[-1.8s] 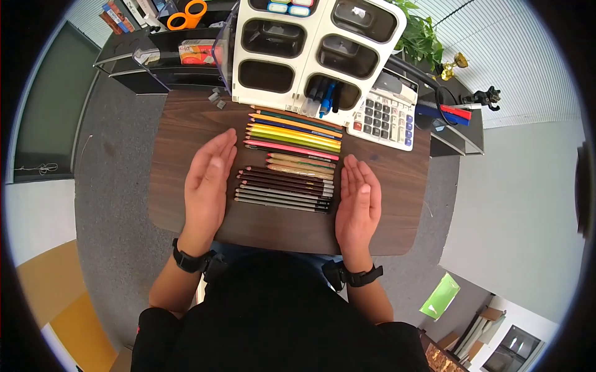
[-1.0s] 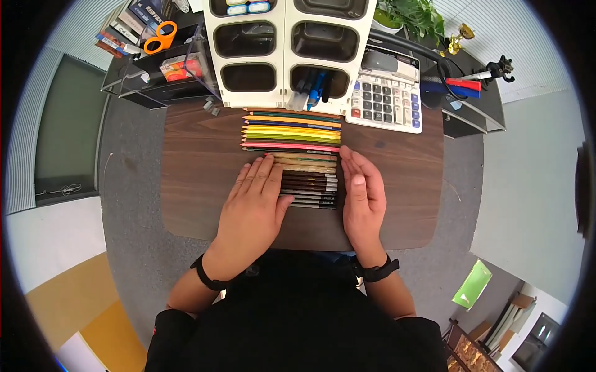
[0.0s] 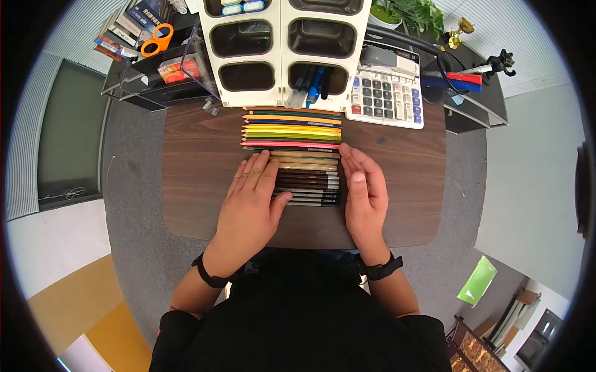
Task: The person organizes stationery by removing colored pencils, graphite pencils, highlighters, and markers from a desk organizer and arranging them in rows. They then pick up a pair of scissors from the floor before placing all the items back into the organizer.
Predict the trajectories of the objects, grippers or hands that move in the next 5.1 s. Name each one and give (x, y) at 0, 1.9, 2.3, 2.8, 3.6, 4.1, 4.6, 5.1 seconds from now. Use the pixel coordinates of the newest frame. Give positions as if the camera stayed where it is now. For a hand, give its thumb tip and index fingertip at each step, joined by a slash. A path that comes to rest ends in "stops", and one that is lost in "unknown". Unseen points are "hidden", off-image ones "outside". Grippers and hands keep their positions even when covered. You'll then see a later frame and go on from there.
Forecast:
blue highlighter: (232, 9) (232, 9) (232, 9) (232, 9) (232, 9) (232, 9) (225, 9) (211, 10)
yellow highlighter: (231, 2) (231, 2) (231, 2) (231, 2) (231, 2) (231, 2) outside outside
left hand: (285, 194)/(275, 160) (275, 196)/(269, 168) (252, 211)/(231, 173) (264, 218)/(236, 178) (260, 218)/(231, 179) (255, 220)/(225, 182) (248, 222)/(218, 186) (242, 221)/(217, 190)
right hand: (358, 173)/(351, 149) (356, 174)/(351, 151) (353, 207)/(359, 180) (324, 219)/(341, 186) (332, 213)/(354, 174) (305, 90)/(298, 27) (235, 24)/outside (226, 15)/outside

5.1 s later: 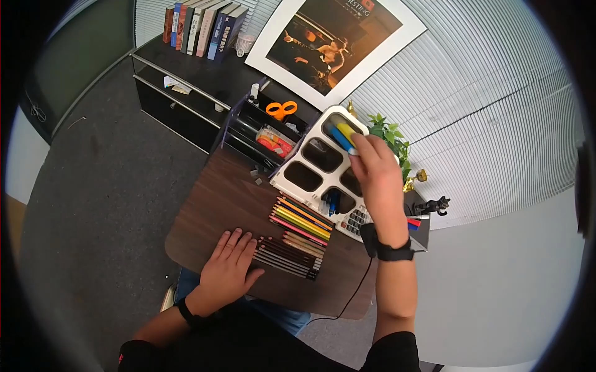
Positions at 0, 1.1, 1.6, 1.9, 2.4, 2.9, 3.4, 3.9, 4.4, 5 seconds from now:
blue highlighter: hidden (318, 266) (323, 267) (320, 268) (343, 256) (341, 255) (332, 249) stops
blue highlighter: (342, 139) (289, 280) (292, 288) (288, 284) (289, 289) (290, 289) (290, 289) (291, 289) (291, 288) (301, 293)
yellow highlighter: (346, 131) (293, 268) (298, 278) (293, 277) (296, 281) (298, 282) (298, 282) (299, 282) (299, 279) (294, 279)
pink highlighter: hidden (268, 271) (278, 280) (272, 274) (277, 278) stops
left hand: (259, 272)/(253, 242) (298, 287)/(302, 274) (299, 296)/(302, 285) (295, 292)/(299, 282) (294, 300)/(301, 288) (295, 300)/(301, 290) (294, 301)/(301, 290) (297, 299)/(301, 291) (296, 299)/(300, 288) (296, 304)/(298, 281)
right hand: (356, 159)/(357, 139) (312, 299)/(322, 281) (311, 282)/(313, 269) (322, 280)/(325, 265) (350, 273)/(354, 266) (341, 270)/(350, 260) (331, 265)/(338, 254) (333, 271)/(337, 261) (333, 278)/(338, 267) (306, 291)/(308, 285)

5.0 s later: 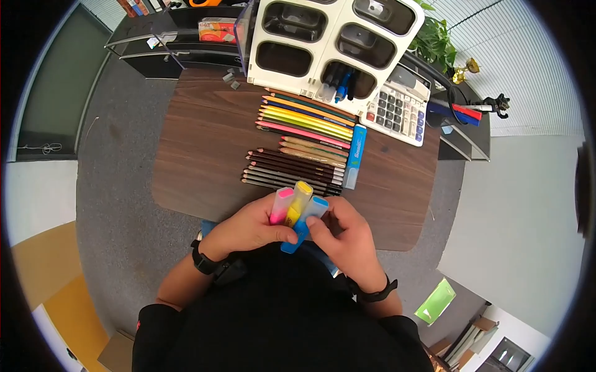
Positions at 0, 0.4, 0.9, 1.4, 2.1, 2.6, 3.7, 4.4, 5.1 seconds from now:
blue highlighter: (304, 224) (396, 193) (382, 172) (366, 160) stops
yellow highlighter: (298, 204) (298, 212) (297, 210) (298, 211) (354, 184) (387, 173) (377, 162) stops
pink highlighter: (280, 206) (281, 205) (280, 207) (280, 206) (282, 211) (283, 212) hidden (306, 224) (391, 173)
left hand: (298, 242)/(305, 207) (300, 230)/(305, 219) (301, 227)/(306, 217) (299, 228)/(307, 218) stops
right hand: (310, 222)/(315, 211) (411, 191)/(421, 178) (379, 196)/(391, 183) (373, 183)/(376, 164) (383, 191)/(390, 185) (391, 196)/(399, 187) (380, 182)/(385, 170) (325, 226)/(329, 207) (392, 209)/(399, 192)

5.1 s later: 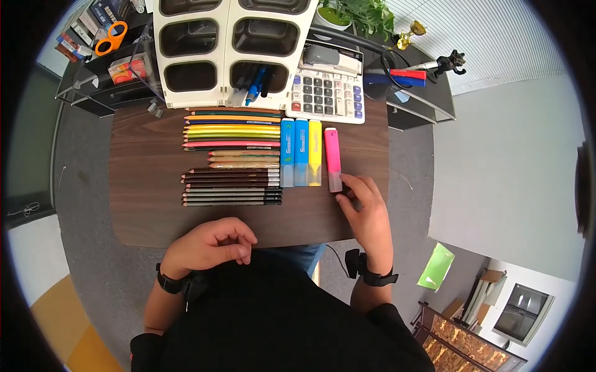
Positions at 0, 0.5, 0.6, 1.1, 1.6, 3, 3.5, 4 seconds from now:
blue pen: (255, 86) (255, 86) (255, 86) (255, 86) (255, 86) hidden (214, 216) (227, 239)
black pen: (265, 86) (265, 86) (265, 86) (265, 86) hidden hidden (212, 220) (212, 231)
gray marker with clear cap: (241, 90) (241, 90) (241, 90) (241, 90) (241, 90) hidden (202, 221) (209, 241)
gray marker with clear cap: (235, 89) (235, 89) (235, 89) (235, 89) (235, 89) hidden (198, 224) (203, 245)
left hand: (244, 252)/(254, 243) (244, 252)/(253, 243) (244, 252)/(254, 243) (244, 251)/(254, 243) (245, 251)/(254, 243) (243, 253)/(252, 247) (205, 220)/(227, 202) (218, 234)/(231, 204)
right hand: (341, 198)/(345, 178) (334, 193)/(342, 171) (340, 188)/(348, 171) (348, 172)/(350, 172) (337, 159)/(341, 150) (259, 104)/(242, 87) (241, 272)/(217, 261) (251, 267)/(248, 245)

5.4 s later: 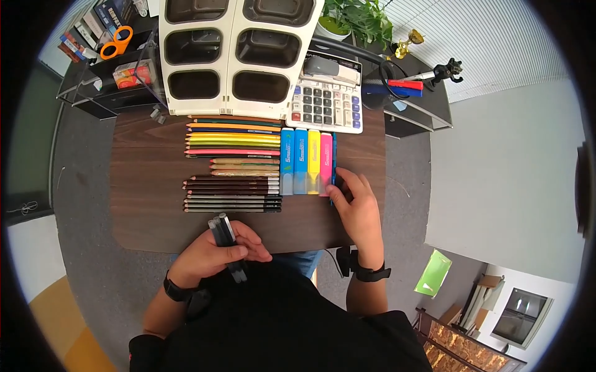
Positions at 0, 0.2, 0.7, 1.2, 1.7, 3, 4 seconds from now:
black pen: hidden hidden (233, 230) (250, 236) hidden (350, 165) (359, 170)
gray marker with clear cap: hidden hidden (236, 240) (245, 249) (253, 262) hidden (160, 209)
gray marker with clear cap: hidden hidden (234, 242) (241, 251) hidden hidden (166, 213)
left hand: (246, 250)/(257, 240) (247, 250)/(258, 241) (246, 240)/(264, 204) (260, 255)/(277, 235) (268, 280)/(276, 276) unknown
right hand: (331, 189)/(340, 172) (336, 184)/(347, 171) (260, 253)/(265, 241) (263, 252)/(265, 232) (264, 266)/(256, 250) (348, 187)/(353, 173) (356, 184)/(362, 168)

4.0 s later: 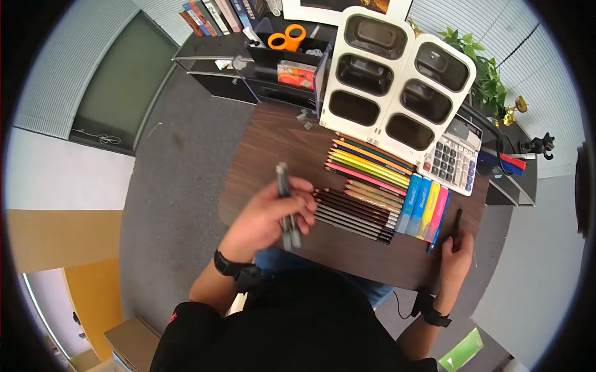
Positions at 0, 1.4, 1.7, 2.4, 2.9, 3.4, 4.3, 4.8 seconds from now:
gray marker with clear cap: (290, 205) (308, 155) (306, 155) (298, 154) (324, 155) (317, 165) stops
gray marker with clear cap: (284, 208) (291, 144) (290, 144) (291, 156) (317, 153) (302, 178) (314, 164) (312, 165)
left hand: (302, 199)/(310, 187) (300, 178)/(298, 157) (308, 175)/(306, 156) (286, 189)/(291, 167) (314, 179)/(318, 160) (294, 214)/(308, 180) (306, 206)/(318, 179) (290, 204)/(298, 180)
right hand: (451, 240)/(460, 228) (452, 239)/(460, 229) (452, 240)/(461, 229) (452, 240)/(461, 229) (451, 240)/(460, 229) (452, 240)/(461, 229) (451, 239)/(459, 229) (448, 250)/(453, 244)

